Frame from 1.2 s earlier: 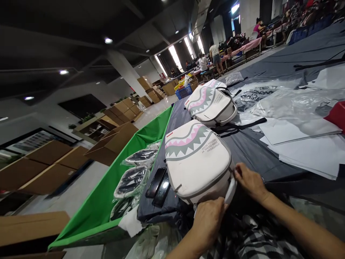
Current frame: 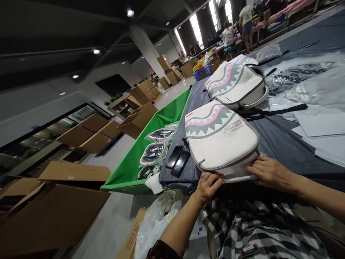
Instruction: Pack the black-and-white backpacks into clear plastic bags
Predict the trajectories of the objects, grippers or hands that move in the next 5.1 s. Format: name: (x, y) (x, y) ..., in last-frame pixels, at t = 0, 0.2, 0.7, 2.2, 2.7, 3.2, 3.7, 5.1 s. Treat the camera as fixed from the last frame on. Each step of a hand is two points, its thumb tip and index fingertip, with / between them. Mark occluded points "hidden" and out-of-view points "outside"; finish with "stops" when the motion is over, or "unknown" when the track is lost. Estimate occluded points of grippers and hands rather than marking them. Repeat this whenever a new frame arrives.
white wrapping paper sheet: (237, 178) (248, 177) (259, 171) (251, 162) (255, 162) (252, 162) (253, 161) (253, 167)
left hand: (223, 183)/(225, 179) (243, 182)/(244, 171) (263, 180)/(257, 191) (252, 177)/(246, 175) (267, 188)/(251, 182) (256, 172)/(251, 179) (252, 172)/(254, 172) (242, 175)/(245, 170)
right hand: (254, 173)/(248, 173) (250, 176)/(244, 172) (269, 179)/(261, 166) outside (301, 163)/(296, 174) (255, 175)/(250, 181) (243, 173)/(240, 172) (268, 176)/(263, 176)

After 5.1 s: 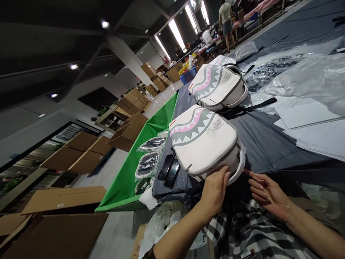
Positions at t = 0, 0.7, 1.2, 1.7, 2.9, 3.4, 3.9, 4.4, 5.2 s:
black-and-white shark-mouth backpack: (205, 142) (210, 136) (205, 103) (205, 151) (194, 141) stops
white wrapping paper sheet: (239, 168) (257, 142) (218, 166) (185, 188) (183, 179) stops
white wrapping paper sheet: hidden hidden hidden hidden (322, 111) (322, 111) (315, 114) (259, 176) (235, 185)
left hand: (228, 179)/(232, 173) (265, 157)/(258, 161) (168, 26)/(183, 21) (185, 185)/(188, 187) (215, 183)/(211, 180) (215, 185)/(211, 183) (239, 196)/(235, 186) (255, 180)/(258, 182) (203, 187)/(209, 192)
right hand: (254, 174)/(250, 175) (257, 182)/(257, 183) (264, 178)/(259, 168) (297, 176)/(295, 167) (303, 125)/(301, 125) (305, 128)/(316, 133) (305, 123)/(315, 126) (263, 183)/(257, 166) (235, 168)/(231, 166)

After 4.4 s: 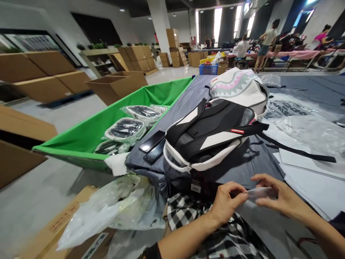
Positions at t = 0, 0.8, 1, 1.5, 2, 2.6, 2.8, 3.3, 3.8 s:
white wrapping paper sheet: (260, 193) (228, 191) (215, 193) (192, 185) (195, 183) (180, 180) (182, 180) (187, 184) (187, 182)
left hand: (250, 195)/(248, 197) (192, 180)/(194, 187) (202, 186)/(204, 188) (191, 181)/(187, 178) (193, 170)/(194, 172) (188, 174)/(192, 172) (187, 173)/(192, 175) (192, 170)/(195, 172) (191, 172)/(195, 177)
right hand: (256, 200)/(251, 183) (231, 176)/(226, 172) (206, 176)/(210, 182) (196, 174)/(198, 171) (199, 170)/(202, 169) (190, 180)/(189, 176) (193, 185)/(191, 179) (194, 182)/(191, 176) (192, 173)/(195, 178)

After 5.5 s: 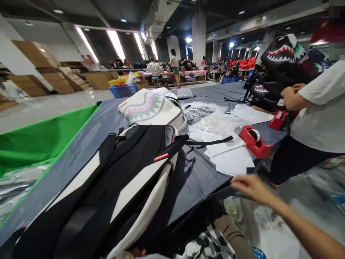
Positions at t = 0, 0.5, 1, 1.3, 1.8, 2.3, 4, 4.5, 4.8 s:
black-and-white shark-mouth backpack: hidden hidden (114, 192) (115, 186) (116, 184) (118, 181) (156, 181) (155, 175) (158, 177)
right hand: (233, 184)/(232, 187) (261, 140)/(265, 144) (231, 160)/(238, 170) outside (130, 245)/(131, 247) (130, 246)/(136, 246) (173, 176)/(169, 177) (99, 150)/(98, 152) (146, 222)/(145, 226)

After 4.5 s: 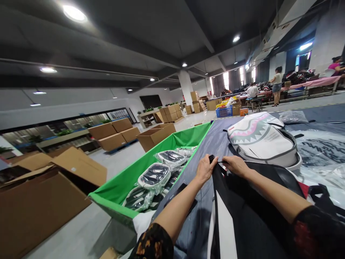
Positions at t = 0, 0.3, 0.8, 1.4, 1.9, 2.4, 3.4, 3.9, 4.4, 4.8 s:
black-and-white shark-mouth backpack: (259, 214) (265, 222) (275, 224) (271, 222) (274, 229) (265, 229) (252, 247) (254, 243) (256, 229) (253, 224)
left hand: (217, 159)/(212, 162) (235, 162)/(230, 161) (283, 184)/(285, 176) (298, 191)/(300, 190) (312, 203)/(310, 204) (263, 244)/(253, 258) (227, 188)/(228, 189) (249, 189)/(242, 175) (254, 194)/(247, 178) (252, 192)/(247, 178)
right hand: (223, 165)/(222, 166) outside (305, 170)/(314, 183) (314, 190)/(321, 193) outside (261, 171)/(265, 165) (254, 192)/(248, 188) (245, 180)/(247, 178) (261, 178)/(251, 168) (256, 177)/(252, 172)

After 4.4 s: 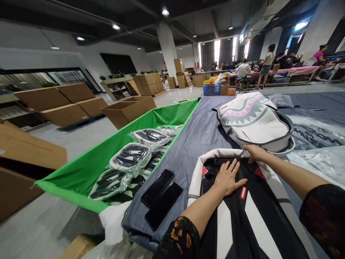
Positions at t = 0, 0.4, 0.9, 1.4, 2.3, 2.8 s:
black-and-white shark-mouth backpack: (243, 209) (241, 204) (239, 198) (241, 201) (241, 209) (238, 211)
left hand: (247, 179)/(239, 161) (245, 177)/(239, 161) (242, 175)/(236, 161) (236, 168)/(233, 156) (247, 219)/(245, 212) (243, 224)/(245, 210)
right hand: (251, 160)/(242, 150) (246, 159)/(242, 154) (208, 158)/(203, 154) (220, 160)/(215, 153) (239, 226)/(238, 222) outside

